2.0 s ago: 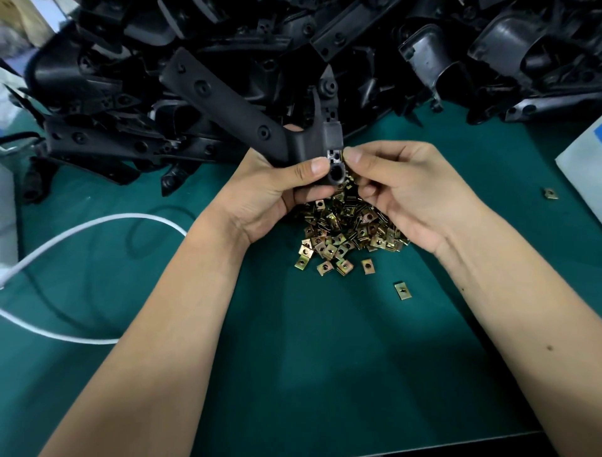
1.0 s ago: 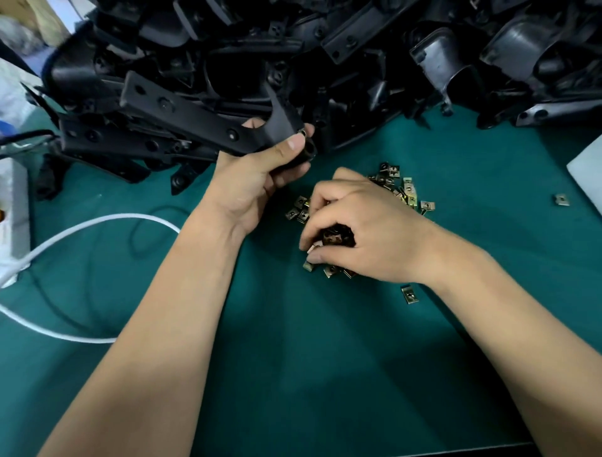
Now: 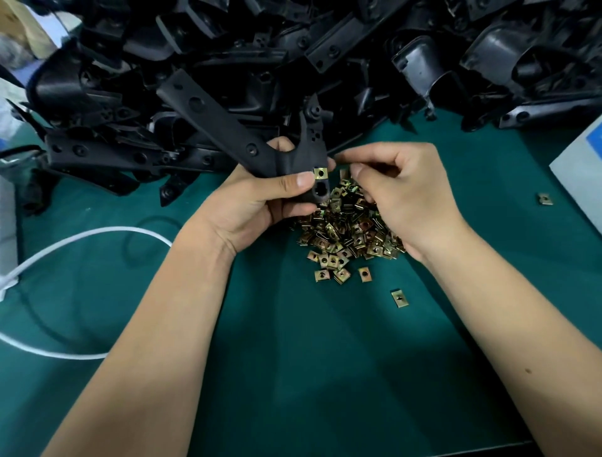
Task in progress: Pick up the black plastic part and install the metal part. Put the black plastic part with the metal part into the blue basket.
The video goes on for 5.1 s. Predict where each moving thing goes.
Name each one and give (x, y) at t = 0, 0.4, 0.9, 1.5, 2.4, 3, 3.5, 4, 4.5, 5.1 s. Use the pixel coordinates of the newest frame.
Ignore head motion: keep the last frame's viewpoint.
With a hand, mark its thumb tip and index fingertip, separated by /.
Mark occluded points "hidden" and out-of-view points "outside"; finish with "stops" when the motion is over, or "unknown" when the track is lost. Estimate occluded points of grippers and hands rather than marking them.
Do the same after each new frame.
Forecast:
black plastic bracket: (252, 150) (255, 150) (265, 148) (268, 150) (315, 136) hidden hidden hidden hidden hidden
brass metal clip: (321, 173) (323, 177) (325, 186) (326, 190) hidden hidden hidden hidden hidden hidden
brass metal clip: (345, 172) (342, 161) (342, 151) (340, 153) hidden hidden hidden hidden hidden hidden
left hand: (313, 178)/(302, 155) (316, 182)/(291, 167) (313, 170)/(310, 153) (315, 174)/(307, 157) (366, 179)/(345, 166) unknown
right hand: (356, 169)/(338, 158) (350, 162)/(344, 157) (348, 158)/(346, 151) (345, 160)/(345, 153) (366, 147)/(372, 159) unknown

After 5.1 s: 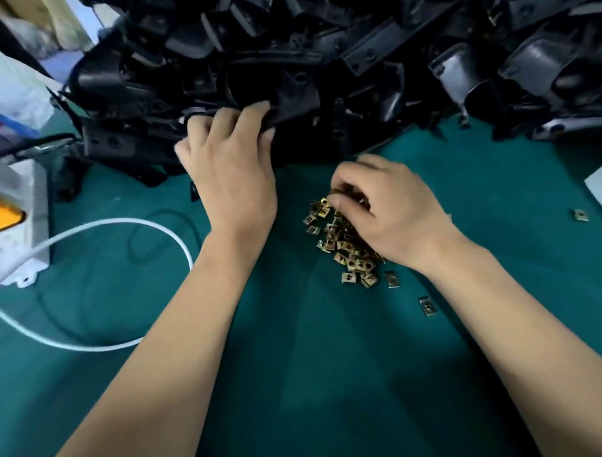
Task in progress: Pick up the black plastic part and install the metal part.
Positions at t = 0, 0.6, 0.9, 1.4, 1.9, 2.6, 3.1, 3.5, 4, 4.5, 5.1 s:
black plastic bracket: (273, 111) (274, 153) (274, 158) (283, 153) (279, 151) (287, 154) (287, 156) (287, 153) (290, 150) (281, 158) (252, 147)
brass metal clip: (331, 197) (358, 172) (361, 163) (363, 167) (363, 161) (356, 167) (355, 169) (359, 172) (357, 173) (350, 171) (319, 147)
left hand: (263, 127)/(259, 103) (320, 160)/(305, 132) (322, 168)/(317, 142) (325, 166)/(328, 149) (326, 170)/(324, 141) (335, 177)/(327, 147) (339, 182)/(328, 161) (345, 184)/(326, 152) (350, 184)/(330, 152) (344, 182)/(326, 157) (311, 150)/(305, 136)
right hand: (326, 196)/(335, 198) (360, 177)/(350, 165) (362, 173)/(361, 172) (365, 173)/(351, 151) (364, 170)/(354, 151) (358, 171)/(357, 163) (358, 172)/(361, 167) (366, 177)/(366, 170) (358, 169)/(361, 171) (355, 171)/(356, 182) (326, 227)/(322, 215)

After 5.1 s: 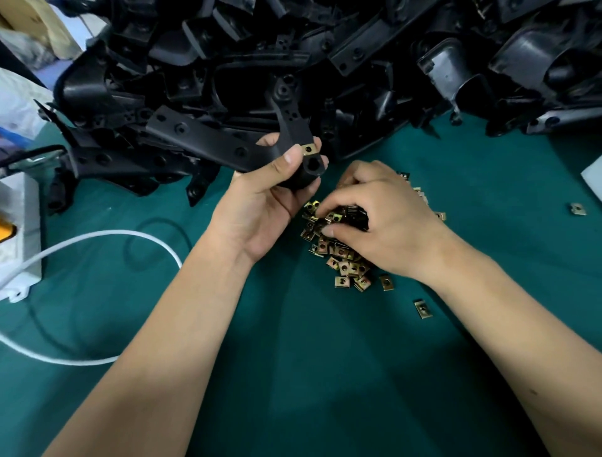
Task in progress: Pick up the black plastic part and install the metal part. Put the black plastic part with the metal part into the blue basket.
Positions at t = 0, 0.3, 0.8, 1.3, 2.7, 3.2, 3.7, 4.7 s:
black plastic bracket: (241, 153) (243, 155) (267, 157) (275, 162) (335, 142) outside outside hidden
brass metal clip: (309, 150) (298, 159) (325, 197) (335, 205) hidden hidden hidden hidden
brass metal clip: hidden (328, 216) (350, 156) (350, 166) hidden hidden hidden hidden
left hand: (300, 154)/(294, 139) (286, 140)/(297, 146) (321, 176)/(319, 167) (329, 183)/(325, 164) (398, 180)/(377, 153) unknown
right hand: (320, 231)/(315, 218) (325, 220)/(328, 214) (356, 167)/(353, 154) (355, 173)/(351, 152) (400, 142)/(416, 129) unknown

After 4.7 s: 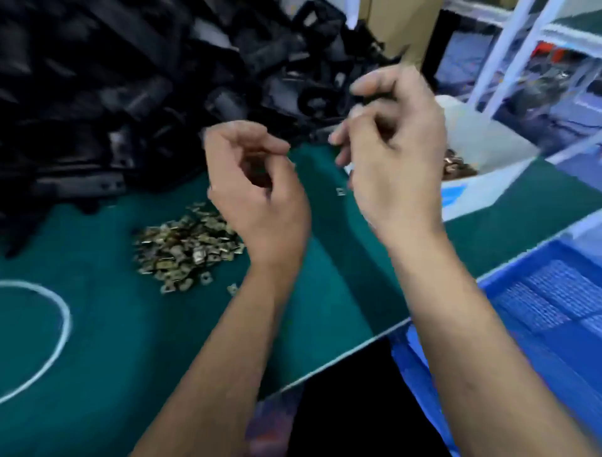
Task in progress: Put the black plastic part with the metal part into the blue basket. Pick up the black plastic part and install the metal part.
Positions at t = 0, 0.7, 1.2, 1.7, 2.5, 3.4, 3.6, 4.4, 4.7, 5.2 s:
black plastic bracket: outside outside (37, 156) (101, 150) (113, 208) (26, 190) (28, 191) (36, 191) (5, 197) (9, 190)
brass metal clip: hidden hidden hidden (140, 180) (135, 177) (136, 198) (136, 198) (140, 198) (106, 193) (106, 193)
left hand: (267, 168)/(263, 139) (47, 230)/(47, 191) (48, 206)/(32, 189) (127, 205)/(125, 200) (155, 204)/(148, 190) (100, 189)/(117, 186) (101, 188)/(115, 187) (123, 190)/(124, 189) (89, 184)/(105, 183) (85, 183)/(101, 179)
right hand: (367, 118)/(360, 97) (123, 238)/(143, 233) (143, 209)/(146, 212) (144, 185)/(131, 148) (141, 179)/(140, 182) (144, 202)/(136, 196) (143, 203)/(138, 197) (139, 200)/(153, 186) (165, 193)/(159, 186) (149, 185)/(141, 175)

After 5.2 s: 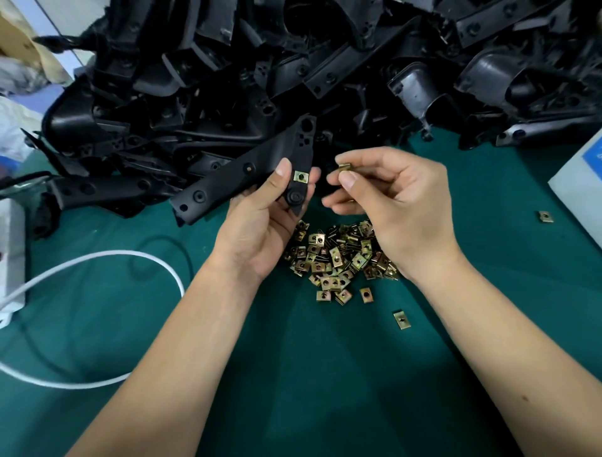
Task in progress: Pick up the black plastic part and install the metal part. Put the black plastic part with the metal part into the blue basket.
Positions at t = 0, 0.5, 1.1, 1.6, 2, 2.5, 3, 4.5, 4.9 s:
black plastic bracket: (249, 168) (270, 174) (276, 173) (279, 175) (282, 180) (280, 173) (308, 166) outside outside
brass metal clip: (301, 177) (320, 186) (326, 198) (329, 201) (331, 210) (327, 202) hidden hidden hidden
left hand: (290, 165)/(296, 161) (310, 170)/(320, 167) (319, 179)/(329, 170) (322, 184)/(332, 177) (329, 195)/(340, 187) (325, 184)/(335, 188) (344, 185)/(345, 197) outside outside
right hand: (347, 176)/(341, 164) (356, 166)/(350, 168) (356, 178)/(352, 170) (353, 176)/(373, 170) (346, 179)/(367, 170) (364, 160)/(357, 158) (345, 168)/(350, 182) outside outside

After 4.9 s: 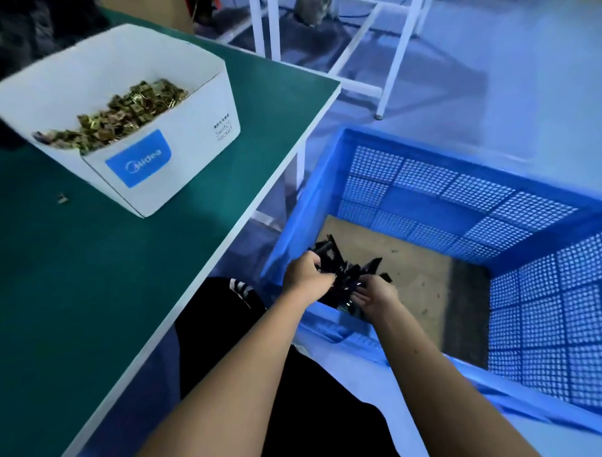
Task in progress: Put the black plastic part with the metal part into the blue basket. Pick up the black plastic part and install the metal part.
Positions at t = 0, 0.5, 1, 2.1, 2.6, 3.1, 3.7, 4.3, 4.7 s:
left hand: (331, 277)/(323, 264) (300, 130)/(307, 122) outside unknown
right hand: (356, 282)/(357, 283) (306, 140)/(305, 148) outside outside outside outside outside outside outside

